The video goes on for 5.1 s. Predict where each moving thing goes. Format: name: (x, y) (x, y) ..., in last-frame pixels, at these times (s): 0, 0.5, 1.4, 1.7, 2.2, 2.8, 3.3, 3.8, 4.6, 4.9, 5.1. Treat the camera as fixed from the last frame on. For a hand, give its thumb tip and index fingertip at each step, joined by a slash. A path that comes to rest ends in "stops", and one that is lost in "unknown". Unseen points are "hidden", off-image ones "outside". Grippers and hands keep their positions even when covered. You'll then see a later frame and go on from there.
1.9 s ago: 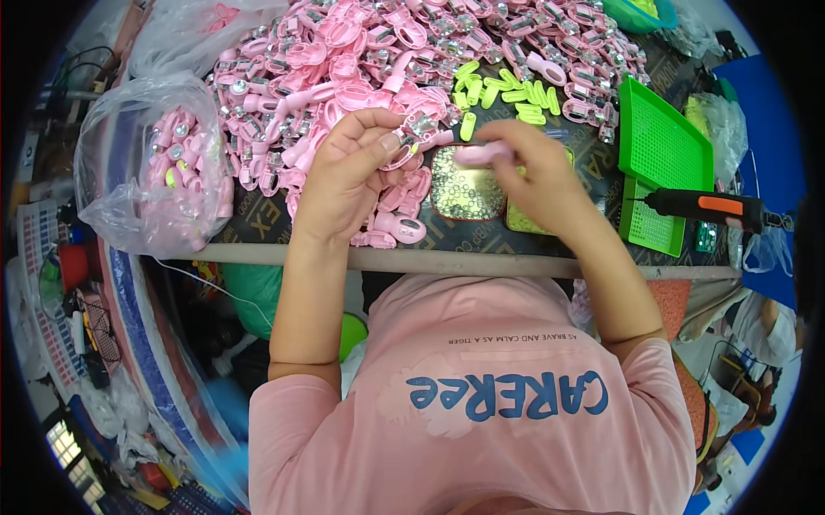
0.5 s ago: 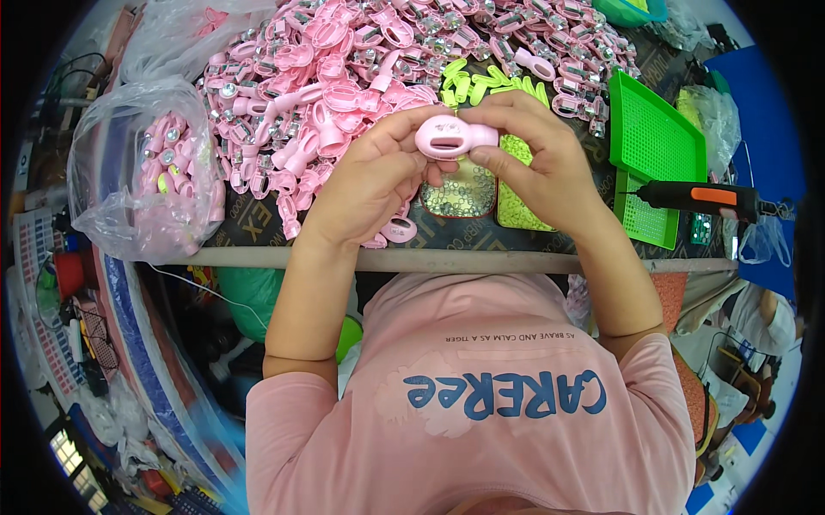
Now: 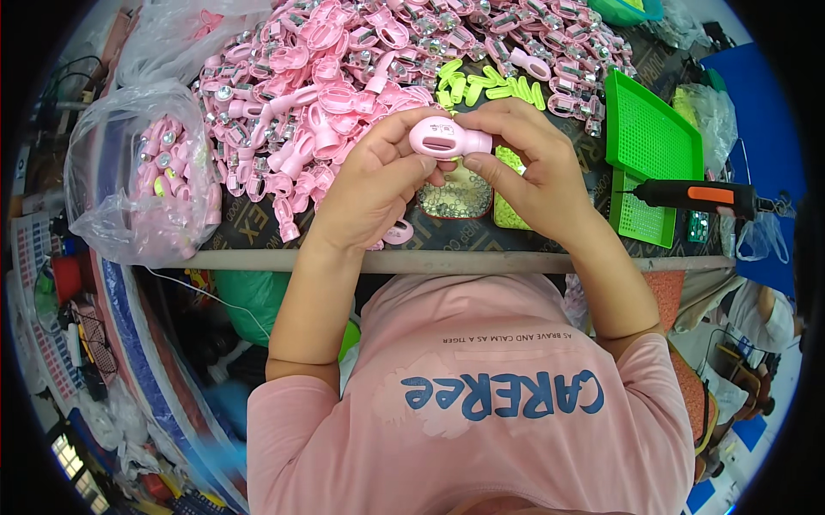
pink flashlight half with electronics: (449, 149) (446, 146) (441, 150) (437, 148) (428, 156) (424, 161) (433, 159) (488, 154) (479, 166) stops
pink slotted flashlight cover shell: (449, 138) (445, 135) (440, 136) (436, 134) (429, 141) (424, 148) (433, 147) (489, 140) (481, 152) stops
left hand: (432, 162)/(444, 117) (423, 159)/(435, 103) (423, 149)/(422, 98) (414, 149)/(403, 99) (409, 161)/(399, 108) (402, 164)/(391, 114) (414, 166)/(404, 120) (434, 198)/(441, 184) (429, 160)/(414, 158) (426, 158)/(418, 163) (427, 160)/(420, 153)
right hand: (473, 161)/(462, 123) (470, 161)/(462, 118) (463, 173)/(458, 119) (455, 168)/(453, 123) (454, 169)/(447, 127) (447, 179)/(438, 136) (449, 173)/(442, 133) (501, 171)/(493, 127) (494, 179)/(487, 135) stops

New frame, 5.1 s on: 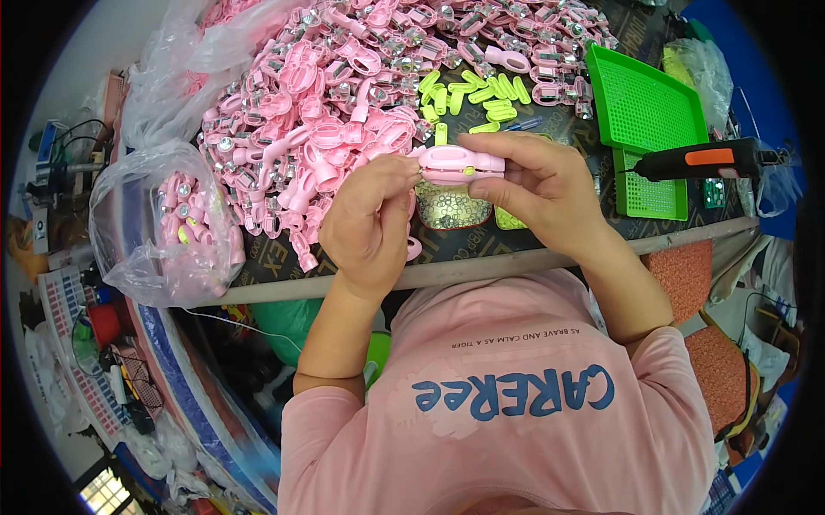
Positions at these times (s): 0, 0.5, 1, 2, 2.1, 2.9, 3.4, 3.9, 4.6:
pink flashlight half with electronics: (460, 176) (459, 180) (461, 185) (462, 172) (464, 174) (426, 142) (455, 155) (456, 160) (512, 193)
pink slotted flashlight cover shell: (460, 160) (459, 165) (462, 169) (462, 155) (464, 157) (417, 138) (446, 155) (448, 158) (514, 185)
left hand: (413, 181)/(402, 177) (411, 176)/(409, 169) (417, 186)/(418, 178) (451, 188)/(443, 135) (455, 190)/(451, 138) (401, 139)/(438, 134) (431, 147)/(458, 144) (433, 152)/(461, 148) (512, 204)/(514, 175)
right hand: (480, 190)/(465, 143) (476, 196)/(461, 150) (480, 194)/(464, 152) (486, 194)/(480, 142) (486, 193)/(481, 144) (505, 114)/(498, 106) (481, 164)/(466, 157) (479, 168)/(466, 149) (552, 217)/(562, 174)

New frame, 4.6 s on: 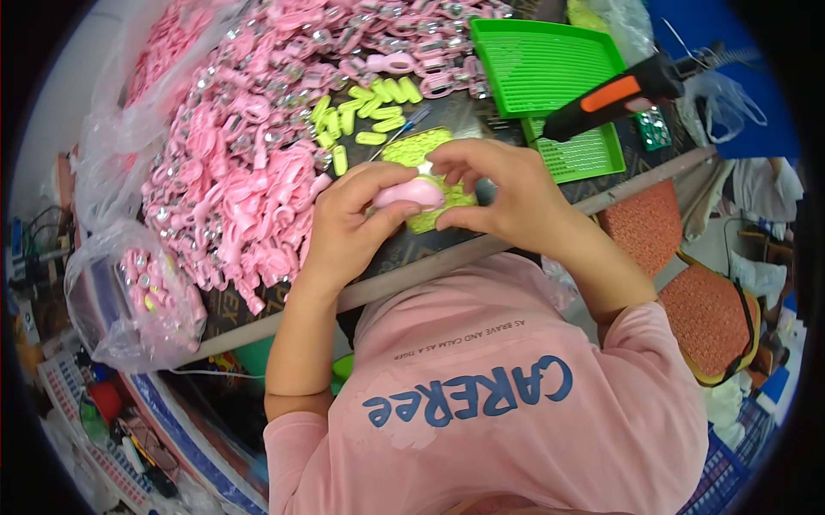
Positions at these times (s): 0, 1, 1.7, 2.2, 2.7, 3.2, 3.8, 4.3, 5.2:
pink flashlight half with electronics: (410, 198) (502, 177) (501, 178) (502, 178) (502, 180) (508, 182) (506, 196) stops
pink slotted flashlight cover shell: (410, 191) (505, 172) (502, 173) (503, 172) (503, 175) (511, 188) (499, 200) stops
lime green battery cover: hidden hidden hidden hidden hidden (511, 176) (513, 192) (515, 198) (514, 190)
black and orange electric screwdriver: (610, 100) (641, 123) (668, 135) (634, 132) (633, 140) (674, 129) (629, 44) (658, 61) (584, 100)
left hand: (413, 209)/(407, 180) (503, 182)/(498, 171) (500, 183)/(497, 171) (501, 182)/(497, 171) (500, 184)/(497, 171) (503, 190)/(506, 176) (495, 215)/(514, 195) (496, 222)/(522, 202) (501, 218)/(518, 195)
right hand: (452, 213)/(447, 167) (583, 117)/(606, 109) (645, 118)/(644, 114) (579, 127)/(594, 122) (562, 139)/(579, 135) (607, 109)/(625, 105) (573, 35)/(589, 45) (629, 41)/(630, 44) (520, 116)/(535, 112)

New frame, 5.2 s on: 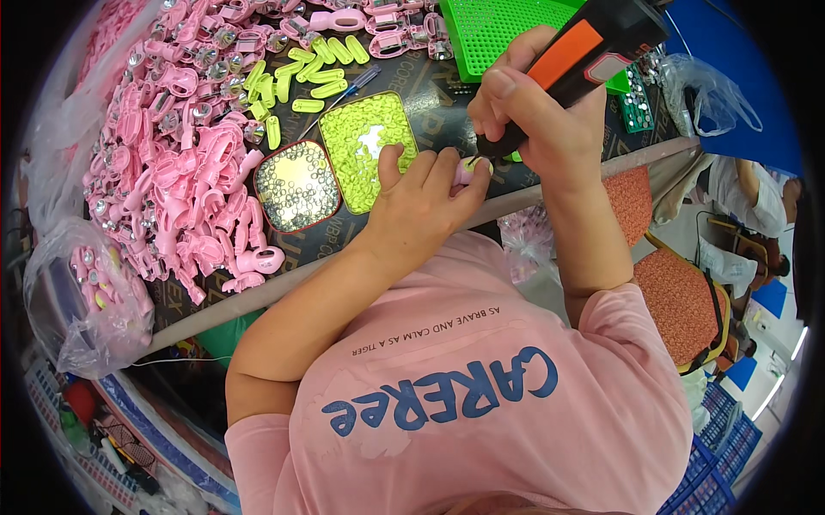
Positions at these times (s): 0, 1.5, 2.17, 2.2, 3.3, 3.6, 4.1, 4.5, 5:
pink flashlight half with electronics: (465, 171) (397, 142) (360, 161) (357, 161) (260, 185) (110, 247) hidden hidden hidden
pink slotted flashlight cover shell: (460, 176) (393, 137) (358, 157) (356, 157) (257, 180) (108, 245) hidden hidden hidden
black and orange electric screwdriver: (572, 67) (598, 77) stops
pink flashlight half with electronics: (396, 42) (396, 42) (396, 42) (396, 42) hidden hidden hidden hidden (374, 48)
left hand: (457, 194)/(478, 170) (371, 148)/(396, 121) (337, 172)/(356, 141) (335, 174)/(354, 142) (269, 217)/(243, 167) (122, 260)/(101, 249) (95, 240)/(75, 233) (239, 166)/(219, 146) (238, 167)/(218, 149)
right hand: (484, 79)/(505, 75) (468, 158)/(467, 115) (378, 169)/(359, 126) (376, 169)/(357, 125) (311, 187)/(279, 135) (371, 147)/(350, 119) (320, 101)/(315, 86) (320, 70)/(319, 66) (406, 49)/(386, 37)

